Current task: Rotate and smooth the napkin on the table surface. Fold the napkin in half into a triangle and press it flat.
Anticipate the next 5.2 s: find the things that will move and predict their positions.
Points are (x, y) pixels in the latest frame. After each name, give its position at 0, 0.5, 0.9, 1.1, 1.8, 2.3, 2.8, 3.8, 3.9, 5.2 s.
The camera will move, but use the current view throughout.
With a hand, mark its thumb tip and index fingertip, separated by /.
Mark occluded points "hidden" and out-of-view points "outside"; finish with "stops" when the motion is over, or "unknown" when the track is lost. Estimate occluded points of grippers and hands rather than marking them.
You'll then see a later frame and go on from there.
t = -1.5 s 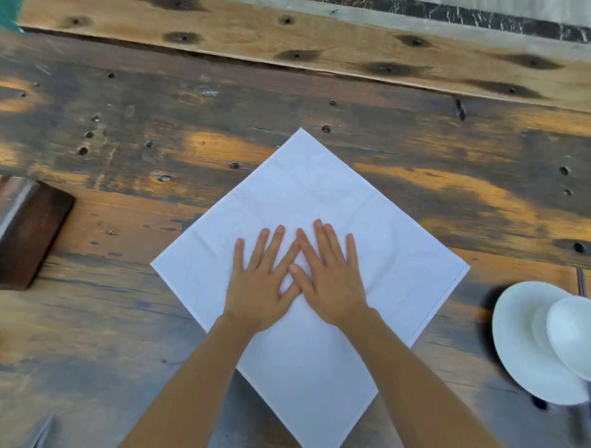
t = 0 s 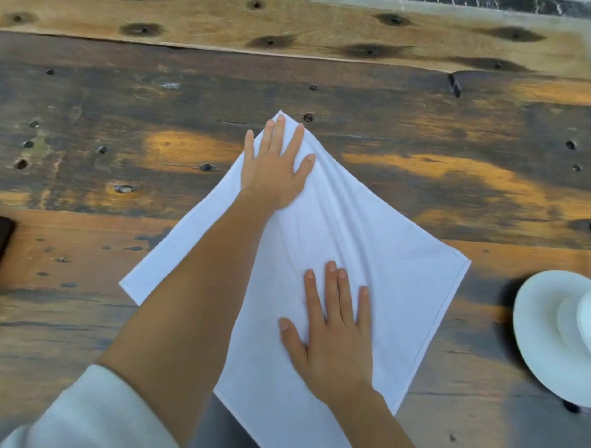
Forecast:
white cloth napkin: (300, 268) (303, 285) (299, 292) (300, 302) (305, 307) (304, 312) (304, 312) (299, 307) (300, 304) (291, 268)
left hand: (308, 155)/(297, 126) (205, 295)/(197, 256) (299, 322)/(294, 275) (306, 309)/(299, 266) (296, 310)/(271, 262) (238, 424)/(224, 362) outside outside (280, 446)/outside (253, 266)/(254, 273)
right hand: (288, 318)/(314, 273) (392, 285)/(411, 245) (279, 407)/(302, 350) outside/(290, 442) (349, 445)/(361, 383) (376, 424)/(380, 359) outside outside/(324, 443) (330, 430)/(331, 430) (319, 252)/(329, 263)

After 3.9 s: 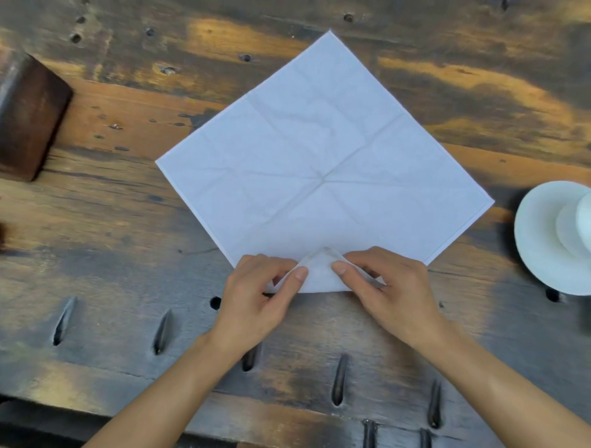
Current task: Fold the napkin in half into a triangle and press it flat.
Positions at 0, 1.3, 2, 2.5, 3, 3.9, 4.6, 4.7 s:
white cloth napkin: (323, 181) (318, 154) (318, 145) (320, 145) (317, 155) (318, 151) (312, 146) (312, 145)
left hand: (299, 267)/(300, 277) (292, 117)/(290, 129) (294, 66)/(297, 67) (302, 42)/(303, 51) (301, 42)/(295, 59) (291, 122)/(291, 94) (189, 125)/(184, 128) (174, 143)/(169, 145)
right hand: (342, 262)/(342, 265) (351, 113)/(358, 128) (357, 58)/(361, 75) (360, 36)/(361, 52) (350, 43)/(355, 59) stops

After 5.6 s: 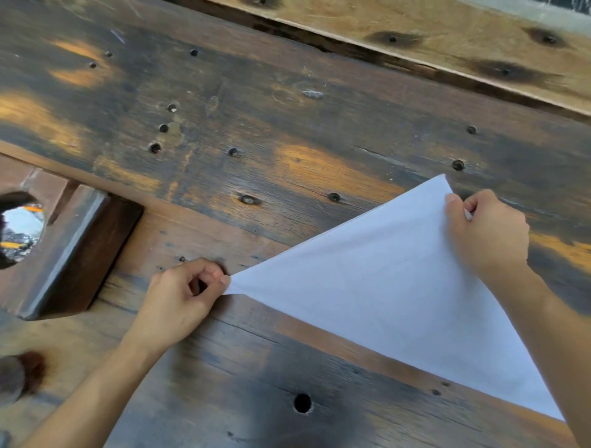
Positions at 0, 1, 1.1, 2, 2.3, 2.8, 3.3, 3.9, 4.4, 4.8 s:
white cloth napkin: (416, 286) (386, 291) (387, 292) (399, 296) (410, 295) (400, 297) (401, 299) (397, 315) stops
left hand: (226, 281)/(223, 285) (210, 290)/(209, 287) (206, 284)/(202, 285) (263, 282)/(266, 240) (271, 277)/(267, 234) (440, 235)/(451, 206) (443, 233)/(457, 202) (303, 322)/(305, 276) (233, 350)/(234, 302) (230, 346)/(234, 302)
right hand: (459, 196)/(467, 213) (345, 210)/(354, 176) (346, 210)/(354, 175) (378, 197)/(375, 167) (397, 194)/(401, 159) (451, 249)/(473, 222) (536, 355)/(561, 322) (548, 366)/(569, 328) (316, 361)/(353, 316) (196, 381)/(253, 318)

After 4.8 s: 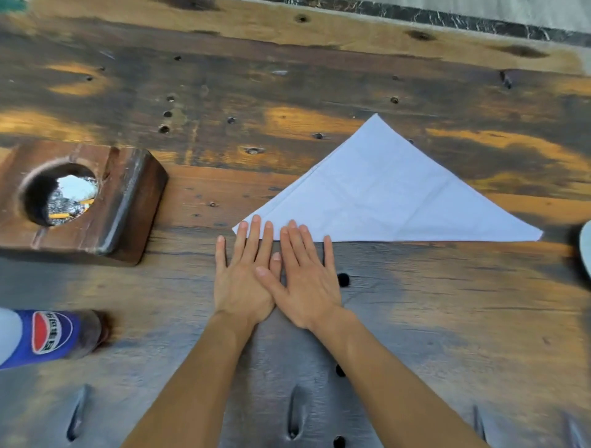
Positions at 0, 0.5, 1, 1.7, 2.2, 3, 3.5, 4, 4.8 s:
left hand: (273, 255)/(266, 224) (318, 276)/(308, 233) (342, 268)/(319, 233) (370, 273)/(352, 237) (380, 264)/(359, 232) (420, 266)/(413, 230) (429, 271)/(426, 235) (444, 267)/(422, 234) (456, 268)/(448, 237)
right hand: (261, 267)/(286, 227) (291, 263)/(312, 226) (326, 262)/(343, 230) (364, 263)/(375, 230) (394, 258)/(403, 228) (412, 259)/(416, 230) (440, 257)/(435, 228) (455, 268)/(450, 237) (498, 286)/(504, 249)

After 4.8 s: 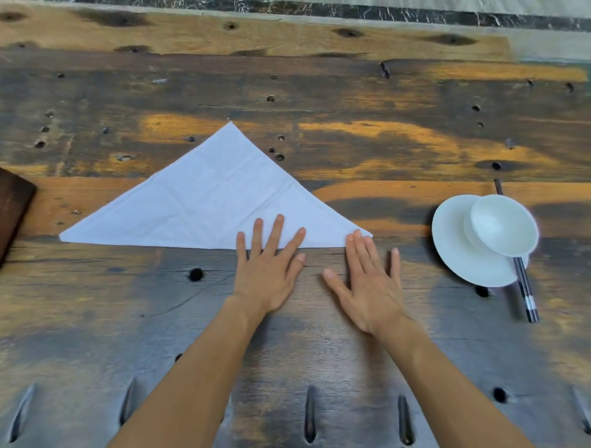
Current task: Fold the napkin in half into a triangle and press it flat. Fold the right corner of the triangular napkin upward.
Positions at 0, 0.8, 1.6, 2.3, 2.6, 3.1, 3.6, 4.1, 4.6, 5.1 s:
white cloth napkin: (224, 198) (266, 279) (261, 279) (239, 242) (247, 231) (256, 236) stops
left hand: (300, 254)/(300, 226) (297, 380)/(295, 344) (288, 398)/(287, 352) (236, 333)/(240, 301) (218, 304)/(222, 285) (225, 289)/(226, 282) (225, 289)/(224, 281) (246, 325)/(239, 295) (247, 335)/(241, 297) (250, 327)/(241, 293)
right hand: (327, 268)/(352, 233) (322, 384)/(347, 368) (317, 410)/(327, 413) (307, 290)/(309, 300) (317, 209)/(320, 222) (328, 209)/(334, 220) (325, 206)/(335, 215) (324, 198)/(333, 200) (224, 334)/(226, 282) (296, 252)/(293, 214)

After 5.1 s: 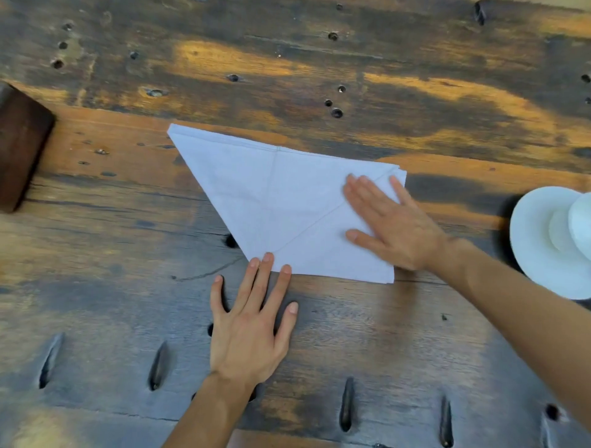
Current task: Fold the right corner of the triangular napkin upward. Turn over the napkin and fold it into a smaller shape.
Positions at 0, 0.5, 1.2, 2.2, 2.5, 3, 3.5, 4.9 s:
white cloth napkin: (300, 201) (300, 201) (300, 201) (300, 201) (300, 201) (300, 201) (314, 214) (347, 263)
left hand: (289, 305)/(281, 267) (286, 305)/(277, 264) (282, 304)/(272, 265) (283, 302)/(275, 265) (282, 300)/(273, 263) (282, 301)/(274, 264) (285, 303)/(273, 265) (319, 331)/(289, 235)
right hand: (350, 230)/(349, 184) (287, 255)/(308, 207) (282, 311)/(310, 257) (288, 292)/(287, 234) (362, 220)/(364, 180) (290, 337)/(310, 267) (333, 358)/(359, 308) (356, 393)/(371, 324)

